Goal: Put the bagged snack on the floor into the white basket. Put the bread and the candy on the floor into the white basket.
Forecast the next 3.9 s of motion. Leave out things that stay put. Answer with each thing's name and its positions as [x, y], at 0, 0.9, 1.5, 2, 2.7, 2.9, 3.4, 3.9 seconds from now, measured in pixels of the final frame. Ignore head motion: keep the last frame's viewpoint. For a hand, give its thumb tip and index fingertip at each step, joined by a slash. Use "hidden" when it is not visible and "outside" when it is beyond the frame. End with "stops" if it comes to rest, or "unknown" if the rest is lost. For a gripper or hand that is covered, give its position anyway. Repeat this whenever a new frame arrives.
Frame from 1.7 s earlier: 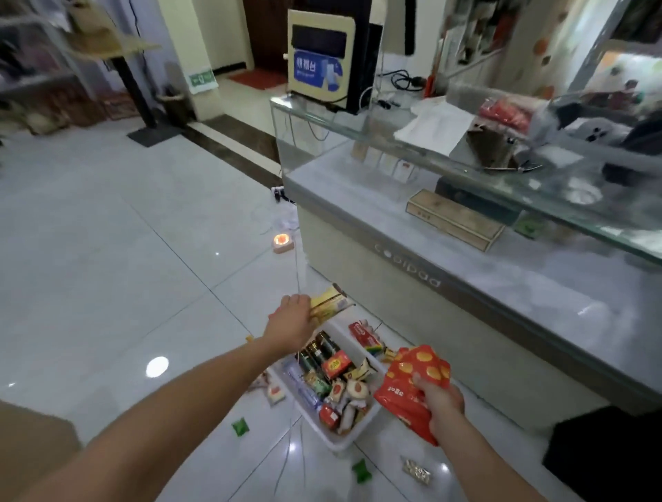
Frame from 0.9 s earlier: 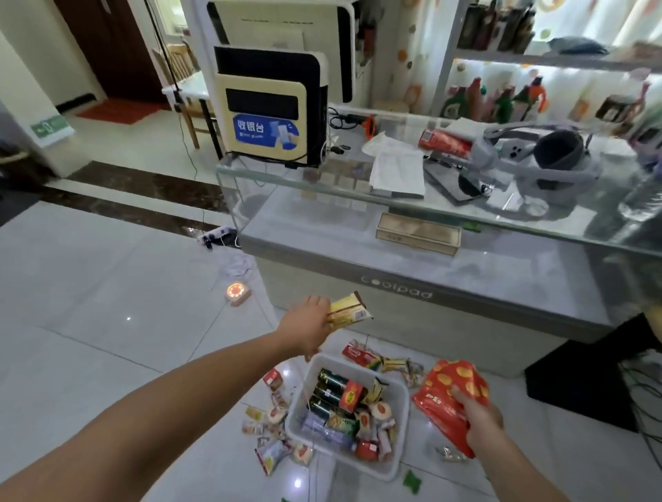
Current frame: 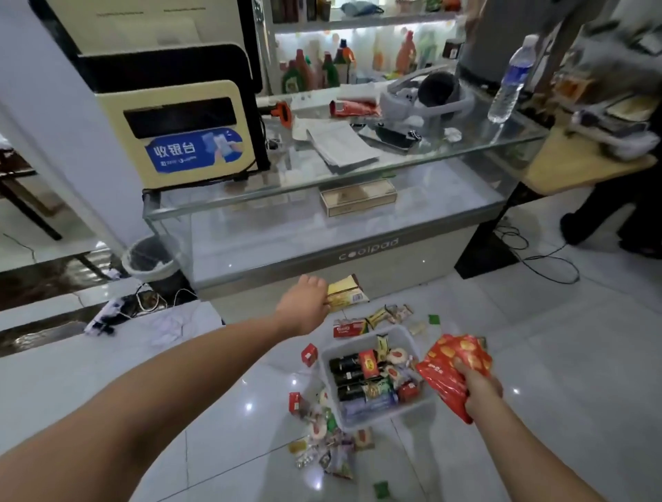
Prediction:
red chip bag: [453, 371] [359, 413] [336, 393] stops
yellow bread packet: [344, 293] [348, 347] [342, 366] stops
red box with yellow label: [296, 403] [296, 403] [296, 403] [296, 403] [296, 401] [314, 386] [339, 379] [339, 379]
white snack bag: [339, 459] [339, 459] [339, 459] [339, 459] [343, 459] [356, 447] [350, 402] [357, 412]
left hand: [331, 299]/[325, 289] [328, 350]/[333, 337] [328, 382]/[335, 363] [309, 398]/[320, 380] [293, 399]/[300, 391] [309, 387]/[310, 378] [320, 380]/[323, 368] [292, 429]/[310, 410]
right hand: [449, 357]/[466, 370] [364, 405]/[370, 413] [351, 410]/[365, 421] [343, 442]/[358, 448] [334, 459]/[349, 466] [349, 443]/[361, 450] [344, 405]/[363, 405] [288, 446]/[322, 448]

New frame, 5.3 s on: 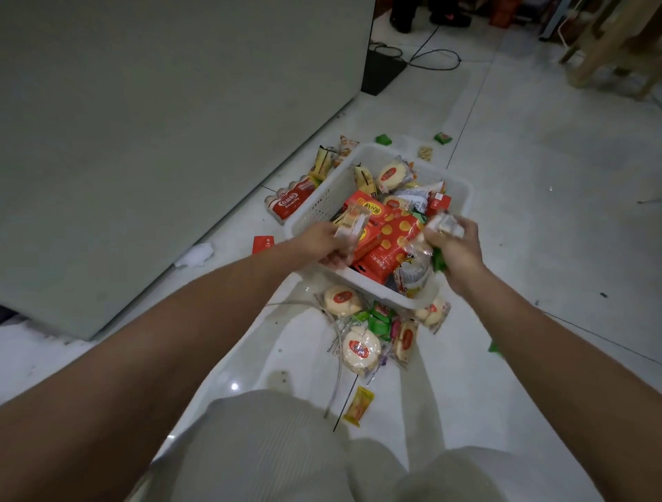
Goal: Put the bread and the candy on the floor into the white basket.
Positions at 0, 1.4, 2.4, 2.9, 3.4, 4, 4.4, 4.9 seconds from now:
round rice cracker pack: [342, 300] [334, 313] [335, 342] [326, 327] [380, 162] [363, 186] stops
round rice cracker pack: [360, 349] [363, 351] [387, 371] [394, 343] [427, 177] [421, 190] stops
red box with yellow label: [263, 244] [263, 244] [263, 244] [263, 244] [263, 244] [263, 244] [263, 247] [278, 257]
left hand: [357, 236]/[351, 244] [337, 327]/[336, 310] [329, 360]/[327, 316] [325, 327]/[318, 317] [361, 168]/[351, 187] [282, 274]/[248, 252] [287, 262]/[259, 235] [292, 268]/[272, 245]
right hand: [423, 230]/[450, 214] [365, 357]/[369, 355] [389, 377]/[390, 366] [401, 344]/[397, 338] [446, 179]/[437, 200] [393, 352]/[397, 356] [370, 325]/[384, 328] [371, 327]/[393, 315]

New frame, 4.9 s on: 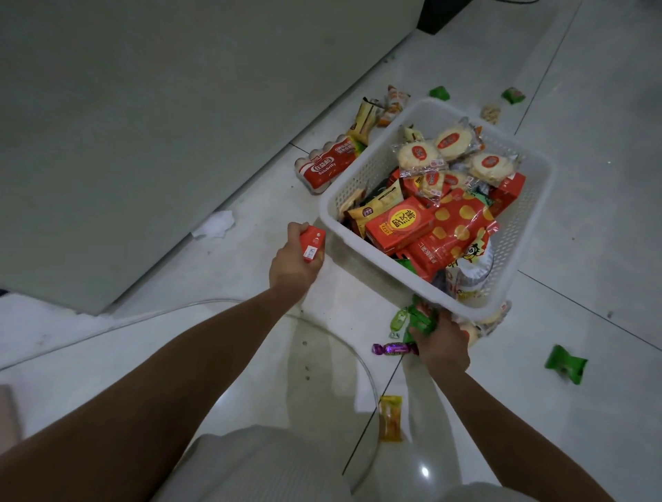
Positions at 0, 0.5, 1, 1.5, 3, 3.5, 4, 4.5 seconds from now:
red box with yellow label: [311, 244] [319, 262] [327, 276] [329, 285] [328, 287] [329, 286] [330, 297] [408, 184]
bunch of green, purple and yellow candies: [416, 320] [407, 329] [415, 349] [406, 371] [394, 360] [401, 352] [439, 368] [498, 241]
left hand: [325, 254]/[303, 224] [330, 275]/[311, 241] [336, 289]/[319, 254] [339, 299]/[324, 262] [339, 298]/[324, 262] [339, 300]/[324, 263] [338, 312]/[329, 274] [413, 149]/[384, 149]
right hand: [410, 328]/[436, 315] [393, 359]/[403, 310] [405, 347]/[428, 305] [401, 389]/[414, 335] [380, 382]/[395, 364] [386, 377]/[400, 366] [426, 358]/[429, 362] [472, 237]/[478, 237]

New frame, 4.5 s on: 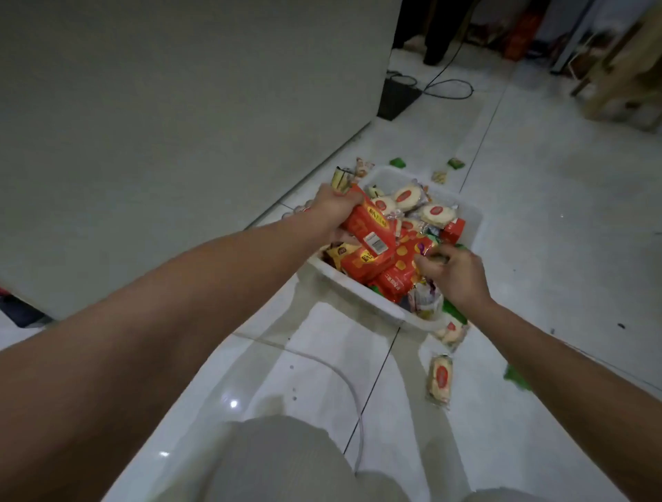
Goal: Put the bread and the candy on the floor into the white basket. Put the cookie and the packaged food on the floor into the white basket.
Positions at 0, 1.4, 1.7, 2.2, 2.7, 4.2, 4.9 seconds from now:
bunch of green, purple and yellow candies: [440, 263] [377, 290] stops

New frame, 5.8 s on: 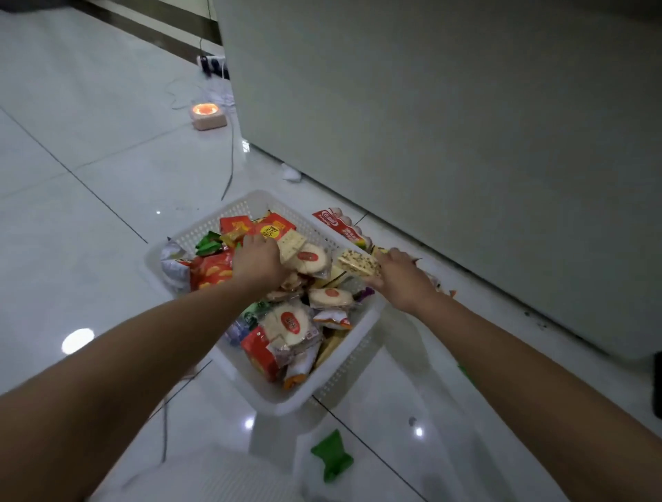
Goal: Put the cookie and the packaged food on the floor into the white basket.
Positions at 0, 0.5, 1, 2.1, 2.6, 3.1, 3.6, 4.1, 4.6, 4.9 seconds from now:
pale rectangular cracker pack: [290, 245] [279, 268] stops
speckled cereal bar: [359, 264] [344, 286] hidden hidden hidden hidden hidden hidden hidden hidden
yellow bread packet: [393, 262] [393, 262] [393, 262] [416, 240] [264, 222] [252, 259] stops
white and orange bread packet: [419, 295] [419, 295] [419, 295] [414, 317] [416, 277] [350, 279] [358, 269] stops
left hand: [294, 260]/[270, 244] [340, 259]/[330, 223] [402, 273]/[410, 231] [397, 244]/[406, 225] [267, 242]/[253, 240] [270, 239]/[239, 215] [335, 240]/[319, 207] [359, 250]/[378, 220] [344, 260]/[365, 227] [346, 256]/[372, 235]
right hand: [361, 278]/[377, 252] [412, 281]/[425, 264] [400, 292]/[424, 265] [421, 334]/[430, 309] [416, 292]/[434, 280] [352, 274]/[373, 246] [426, 288]/[444, 273] [402, 286]/[424, 258] [405, 295]/[429, 274] [405, 296]/[427, 276]

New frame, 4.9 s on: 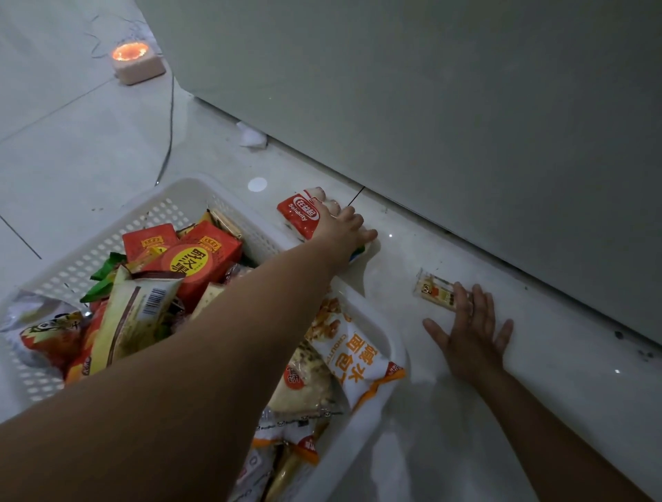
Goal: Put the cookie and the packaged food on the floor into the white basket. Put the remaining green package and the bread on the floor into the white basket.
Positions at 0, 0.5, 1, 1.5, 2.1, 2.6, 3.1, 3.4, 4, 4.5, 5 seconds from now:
red sausage pack with rainbow stripe: [321, 220] [352, 202] [151, 195] [103, 312] [147, 251] stops
small clear snack packet with orange label: [439, 290] [440, 335] [438, 309] [263, 368] [306, 283] [306, 283] [306, 283] [306, 283] hidden hidden hidden
white plastic basket: [197, 352] [197, 352] [197, 352] [197, 352] [216, 365] [241, 302] [246, 290] stops
left hand: [334, 264]/[372, 225] [334, 239]/[388, 182] [95, 238]/[161, 159] [81, 390]/[109, 308] [95, 399]/[2, 375] [133, 307]/[63, 301] [23, 249]/outside [307, 195]/[258, 95] unknown
right hand: [426, 318]/[459, 283] [445, 350]/[454, 320] [436, 329]/[465, 329] [278, 366]/[297, 304] [327, 336]/[366, 287] [404, 310]/[444, 261] outside outside unknown

